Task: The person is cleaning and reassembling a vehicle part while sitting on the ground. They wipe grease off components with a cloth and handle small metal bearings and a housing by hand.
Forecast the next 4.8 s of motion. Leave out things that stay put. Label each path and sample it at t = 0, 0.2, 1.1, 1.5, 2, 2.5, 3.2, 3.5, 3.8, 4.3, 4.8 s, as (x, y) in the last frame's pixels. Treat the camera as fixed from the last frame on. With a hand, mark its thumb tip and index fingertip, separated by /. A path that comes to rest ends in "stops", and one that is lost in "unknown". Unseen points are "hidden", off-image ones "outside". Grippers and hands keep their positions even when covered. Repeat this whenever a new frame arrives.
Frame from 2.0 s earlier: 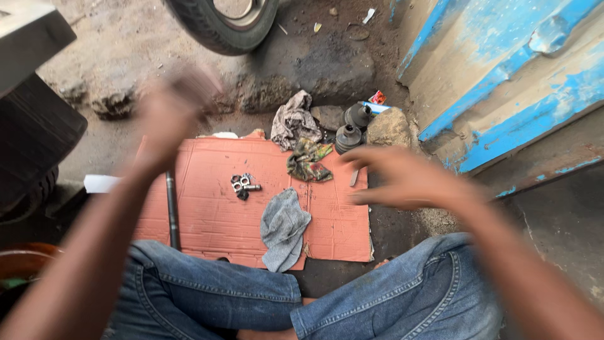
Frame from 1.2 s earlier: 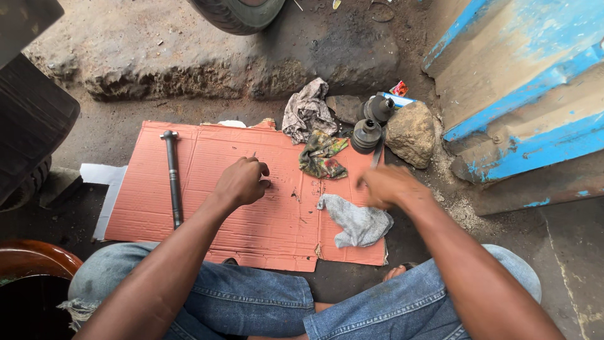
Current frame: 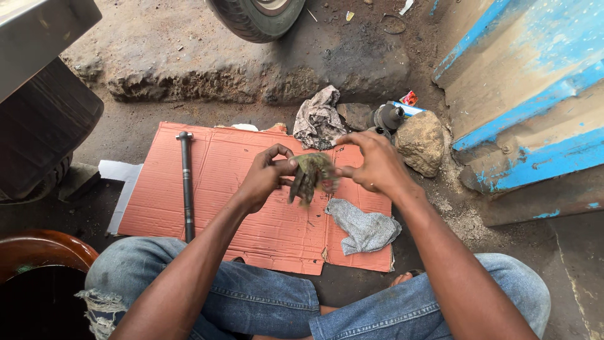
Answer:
greasy green patterned rag: (312, 176) (302, 182) (313, 170) (329, 158) (327, 160) (322, 164) (291, 168) (245, 151) (236, 150) (256, 157) (308, 194)
short steel pin: (274, 184) (274, 184) (274, 184) (274, 184) (274, 184) (274, 184) (274, 184) (274, 184) (268, 184) (296, 187) (311, 180)
left hand: (293, 162)/(291, 163) (299, 165)/(295, 164) (280, 171)/(286, 162) (293, 168)/(286, 165) (286, 172)/(288, 156) (286, 167)/(286, 166) (278, 159)/(288, 158) (233, 134)/(236, 133) (227, 139)/(230, 137) (242, 152)/(258, 145) (308, 193)/(314, 187)
right hand: (335, 173)/(339, 145) (314, 180)/(319, 163) (351, 145)/(347, 143) (357, 140)/(356, 136) (369, 132)/(368, 130) (360, 137)/(359, 135) (305, 173)/(308, 168) (308, 178)/(310, 171) (275, 189)/(273, 182) (296, 195)/(312, 197) (315, 189)/(324, 181)

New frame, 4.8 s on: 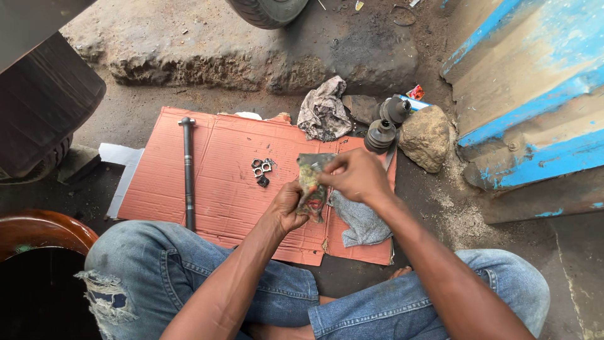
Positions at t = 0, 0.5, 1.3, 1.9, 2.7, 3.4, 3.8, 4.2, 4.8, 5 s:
greasy green patterned rag: (313, 184) (310, 185) (305, 187) (311, 184) (314, 189) (312, 181) (319, 187) (316, 184) (321, 197) (315, 185)
left hand: (312, 183)/(319, 178) (304, 175)/(319, 172) (296, 163)/(312, 173) (309, 179)/(318, 170) (315, 181)/(327, 177) (307, 187)/(314, 172) (309, 190)/(321, 183) (312, 184)/(314, 183) (313, 168)/(318, 175) (306, 162)/(313, 168)
right hand: (321, 179)/(330, 172) (331, 172)/(330, 174) (313, 189)/(311, 185) (316, 185)/(315, 186) (319, 174)/(328, 154) (325, 173)/(323, 149) (326, 175)/(327, 146) (323, 176)/(322, 147) (322, 183)/(325, 148) (315, 180)/(322, 144)

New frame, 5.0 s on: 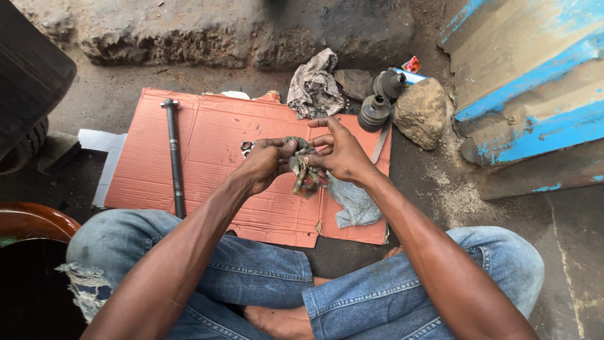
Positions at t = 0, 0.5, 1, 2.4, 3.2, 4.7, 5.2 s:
grey cloth: (356, 205) (356, 205) (356, 205) (356, 205) (356, 205) (329, 172) (305, 186)
greasy green patterned rag: (304, 166) (311, 170) (308, 169) (311, 173) (301, 172) (258, 155) (258, 155)
short steel pin: hidden hidden (302, 154) (309, 151) (307, 163) (336, 147) (324, 153)
left hand: (294, 143)/(302, 149) (302, 149)/(304, 150) (310, 166)/(297, 138) (303, 141)/(299, 152) (303, 159)/(296, 143) (293, 143)/(283, 137) (301, 148)/(309, 149)
right hand: (304, 161)/(309, 123) (314, 158)/(312, 150) (314, 154)/(308, 145) (316, 150)/(311, 141) (345, 164)/(341, 160) (339, 141)/(322, 128) (309, 163)/(301, 147)

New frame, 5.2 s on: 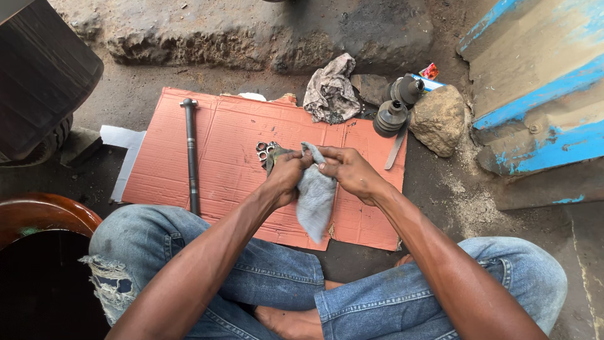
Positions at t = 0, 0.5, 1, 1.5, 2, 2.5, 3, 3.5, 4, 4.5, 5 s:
grey cloth: (316, 192) (320, 186) (316, 190) (312, 178) (317, 184) (316, 184) (323, 180) (326, 183) (339, 168) (366, 185) (377, 196)
short steel pin: (339, 160) (328, 164) (319, 168) hidden hidden hidden hidden (316, 160) (278, 159) (243, 151) (206, 142)
left hand: (313, 154)/(320, 155) (313, 163)/(322, 159) (311, 150)/(321, 164) (306, 148)/(314, 147) (309, 159)/(305, 160) (305, 157)/(315, 160) (333, 177)/(314, 151) (331, 178)/(315, 161) (299, 168)/(294, 163) (222, 157)/(219, 154) (270, 165)/(251, 172)
right hand: (320, 168)/(313, 153) (321, 173)/(323, 160) (319, 164)/(321, 176) (325, 158)/(324, 156) (322, 169)/(321, 165) (323, 161)/(319, 163) (331, 157)/(329, 155) (333, 153)/(330, 159) (342, 135)/(335, 145) (354, 155)/(363, 152) (363, 172)/(359, 162)

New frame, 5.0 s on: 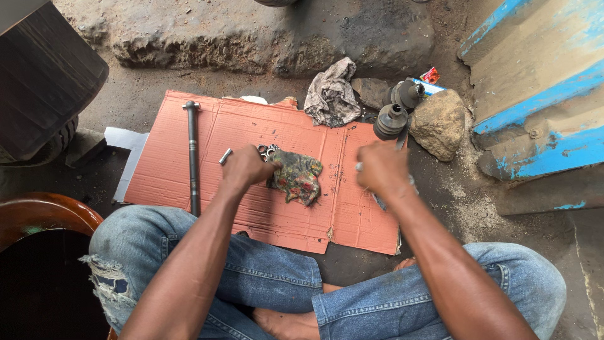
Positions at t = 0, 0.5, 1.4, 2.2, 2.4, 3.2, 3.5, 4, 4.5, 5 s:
grey cloth: (381, 200) (402, 183) stops
greasy green patterned rag: (296, 176) (294, 181) (343, 180) (327, 177) (330, 176) (330, 174) (325, 177) (320, 175) (322, 170) (318, 168)
square metal bearing block: (263, 159) (263, 159) hidden (321, 165) (325, 164) hidden hidden hidden hidden hidden
left hand: (275, 166)/(256, 173) (266, 167)/(256, 163) (269, 156)/(251, 151) (311, 168)/(306, 152) (309, 168)/(299, 148) (314, 166)/(325, 168) (309, 171)/(322, 169) (316, 168)/(325, 163) (312, 158)/(325, 163) (313, 160)/(322, 159)
right hand: (368, 175)/(364, 165) (307, 173)/(316, 166) (335, 171)/(345, 167) (347, 153)/(327, 156) (349, 149)/(334, 151) (336, 150)/(334, 154) (328, 167)/(324, 162) (324, 166)/(329, 160) (332, 160)/(332, 147) (321, 168)/(323, 146)

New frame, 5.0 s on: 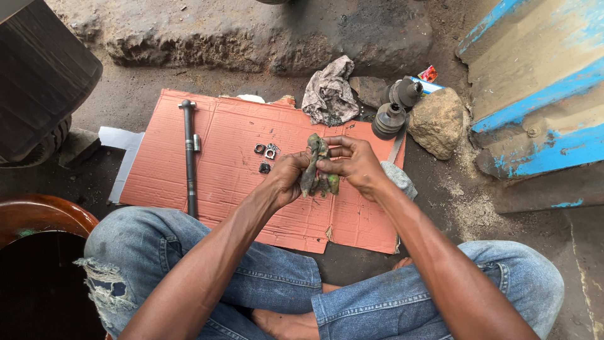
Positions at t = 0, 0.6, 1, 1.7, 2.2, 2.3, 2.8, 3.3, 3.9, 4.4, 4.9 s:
left hand: (312, 158)/(321, 157) (315, 159)/(315, 157) (309, 153)/(312, 148) (312, 162)/(317, 155) (319, 167)/(322, 165) (320, 167)/(323, 166) (315, 166)/(319, 163) (314, 161)/(320, 159) (311, 163)/(321, 157) (312, 156)/(316, 154) (316, 158)/(320, 157)
right hand: (321, 166)/(322, 144) (333, 152)/(327, 145) (330, 164)/(328, 137) (338, 156)/(335, 132) (329, 165)/(325, 158) (328, 167)/(324, 157) (338, 164)/(330, 139) (330, 167)/(324, 146) (329, 158)/(324, 136) (326, 163)/(328, 135) (324, 155)/(326, 133)

